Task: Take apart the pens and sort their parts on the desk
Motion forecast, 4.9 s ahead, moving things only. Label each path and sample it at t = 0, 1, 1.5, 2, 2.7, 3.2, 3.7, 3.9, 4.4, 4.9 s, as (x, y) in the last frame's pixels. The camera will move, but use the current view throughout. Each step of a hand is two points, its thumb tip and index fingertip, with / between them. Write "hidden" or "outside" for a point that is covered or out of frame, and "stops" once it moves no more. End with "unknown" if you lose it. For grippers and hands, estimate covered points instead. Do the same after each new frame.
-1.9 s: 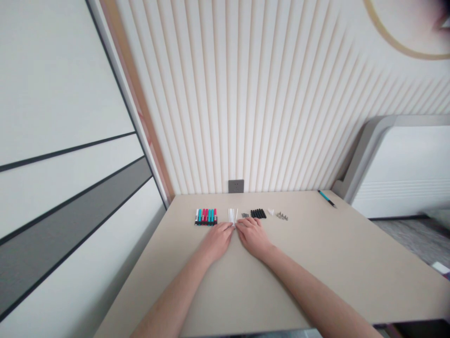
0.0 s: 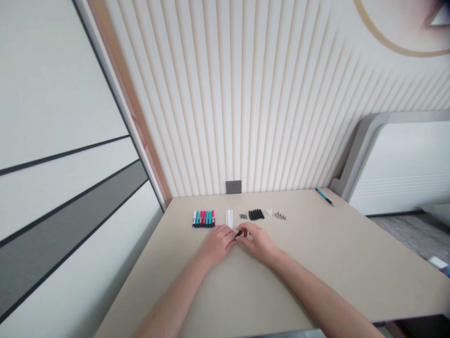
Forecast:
black pen grip: (239, 233) (235, 233) (245, 220) (265, 212) (264, 215) (266, 214) (263, 213) stops
left hand: (237, 241)/(238, 239) (234, 236)/(233, 236) (230, 233)/(232, 235) (227, 232)/(228, 237) stops
right hand: (238, 238)/(237, 233) (242, 236)/(240, 236) (248, 226)/(245, 226) (268, 216)/(266, 216) (268, 220)/(268, 222) (271, 220)/(270, 223) (269, 217)/(268, 220) (268, 217)/(268, 221) (269, 218)/(265, 213) (270, 220)/(260, 215)

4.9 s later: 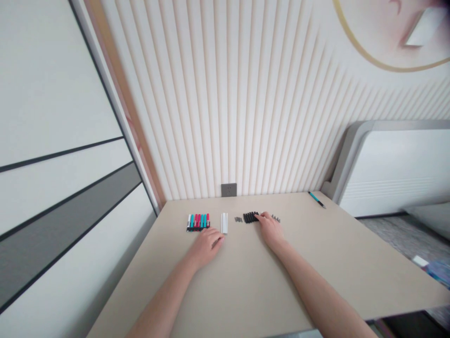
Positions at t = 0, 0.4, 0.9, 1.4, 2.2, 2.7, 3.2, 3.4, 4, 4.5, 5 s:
teal pen barrel: (314, 197) (314, 197) (314, 197) (314, 196) (233, 228) (226, 237) (228, 235) (228, 235) (228, 234) (232, 232) (232, 230)
black pen grip: (321, 204) (321, 204) (321, 204) (320, 203) (247, 224) (240, 238) (244, 233) (242, 234) (242, 232) (247, 231) (247, 229)
left hand: (223, 239)/(225, 243) (223, 239)/(225, 242) (223, 239)/(225, 242) (223, 238)/(224, 243) (220, 234)/(218, 218) (224, 238)/(225, 238) (224, 238)/(225, 237) (224, 238)/(225, 240) (224, 237)/(227, 235) (222, 235)/(224, 233) (221, 233)/(222, 234)
right hand: (265, 224)/(255, 218) (263, 223)/(255, 219) (271, 207)/(268, 204) (322, 201)/(324, 198) (256, 222)/(253, 223) (247, 236)/(245, 241) (251, 229)/(254, 243) (250, 231)/(252, 240) (250, 232)/(247, 231) (252, 229)/(255, 241) (252, 228)/(253, 237)

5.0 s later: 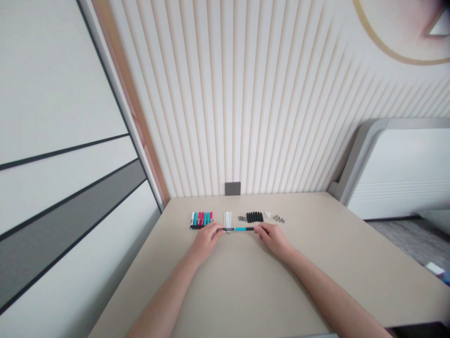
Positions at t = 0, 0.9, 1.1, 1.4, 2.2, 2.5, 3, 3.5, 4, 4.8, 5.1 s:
silver pen tip: hidden (256, 223) (260, 219) (282, 209) (284, 219) (283, 219) hidden hidden hidden hidden hidden
right hand: (256, 228)/(256, 236) (257, 225)/(254, 225) (262, 221)/(260, 220) (284, 211)/(280, 210) (288, 220)/(282, 211) (287, 220)/(280, 213) (269, 220)/(264, 217) (253, 232)/(251, 239) (252, 234)/(248, 231) stops

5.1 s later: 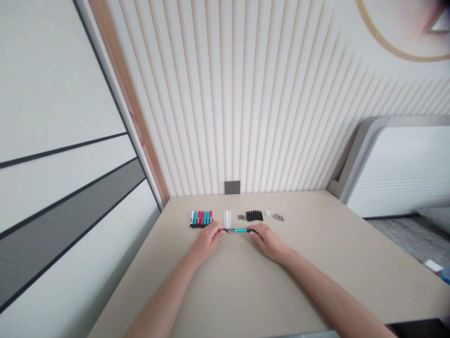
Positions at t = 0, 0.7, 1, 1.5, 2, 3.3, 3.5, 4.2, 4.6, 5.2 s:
teal pen barrel: (236, 230) (236, 232) (235, 230) (230, 224) (235, 230) (226, 229) (226, 228) (217, 218) (184, 215) (186, 220)
black pen grip: (250, 231) (250, 232) (255, 231) (261, 234) (256, 235) hidden hidden hidden hidden hidden
left hand: (224, 232)/(225, 234) (224, 232)/(226, 234) (223, 232)/(224, 234) (220, 226)/(221, 227) (224, 232)/(225, 233) (221, 228)/(223, 226) (222, 229)/(223, 226) (212, 222)/(214, 218) (184, 219)/(185, 217) (184, 228)/(187, 225)
right hand: (251, 235)/(247, 232) (251, 234)/(247, 234) (253, 234)/(247, 230) (256, 232)/(255, 236) (248, 239)/(245, 229) (248, 241)/(246, 242) (248, 242)/(243, 240) (241, 246)/(232, 241) (245, 246)/(239, 247) (247, 244)/(239, 243)

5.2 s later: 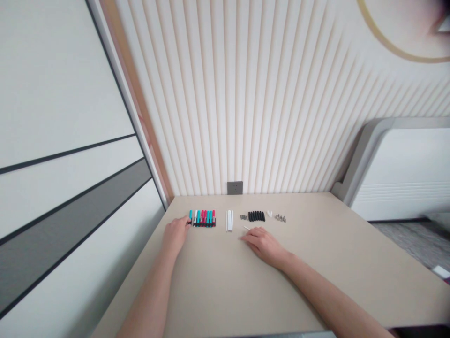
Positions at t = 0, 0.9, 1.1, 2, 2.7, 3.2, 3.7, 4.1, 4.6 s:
black pen grip: hidden (262, 236) (262, 236) (262, 236) (260, 236) (239, 233) (233, 234) (231, 234) (223, 224)
white ink refill: (246, 227) (246, 227) (246, 227) (246, 227) (247, 231) (238, 218) (245, 223) (250, 219) (238, 222)
left hand: (188, 226)/(191, 223) (187, 226)/(191, 221) (188, 226)/(192, 220) (206, 221)/(210, 219) (214, 223)/(218, 221) (233, 236)/(234, 227) (234, 239)/(238, 229) (232, 237)/(239, 228) (224, 228)/(228, 217)
right hand: (248, 242)/(241, 241) (271, 216)/(269, 216) (275, 214)/(273, 215) (274, 218)/(271, 216) (254, 234)/(254, 238) (239, 222)/(240, 226) (244, 225)/(244, 229) (253, 218)/(253, 224) (243, 226)/(240, 222)

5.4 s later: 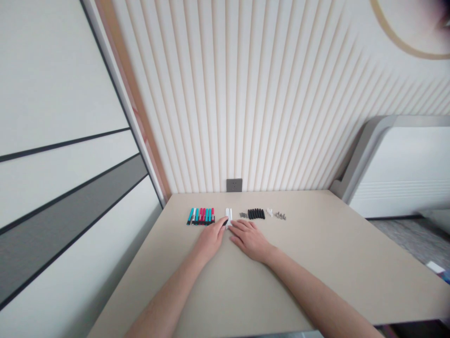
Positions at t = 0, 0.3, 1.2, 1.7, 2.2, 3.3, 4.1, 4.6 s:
black pen grip: (225, 223) (227, 222) (226, 222) (227, 222) (227, 221) (232, 234) (228, 231) (224, 228)
left hand: (225, 227)/(230, 218) (225, 227)/(230, 218) (224, 227)/(230, 218) (224, 227)/(231, 217) (224, 226)/(230, 217) (232, 236)/(236, 234) (229, 234)/(232, 233) (225, 230)/(227, 230)
right hand: (232, 238)/(227, 228) (233, 239)/(228, 227) (234, 236)/(231, 232) (233, 238)/(229, 229) (232, 238)/(228, 228) (238, 238)/(236, 239) (250, 232)/(249, 235) (238, 215)/(238, 218)

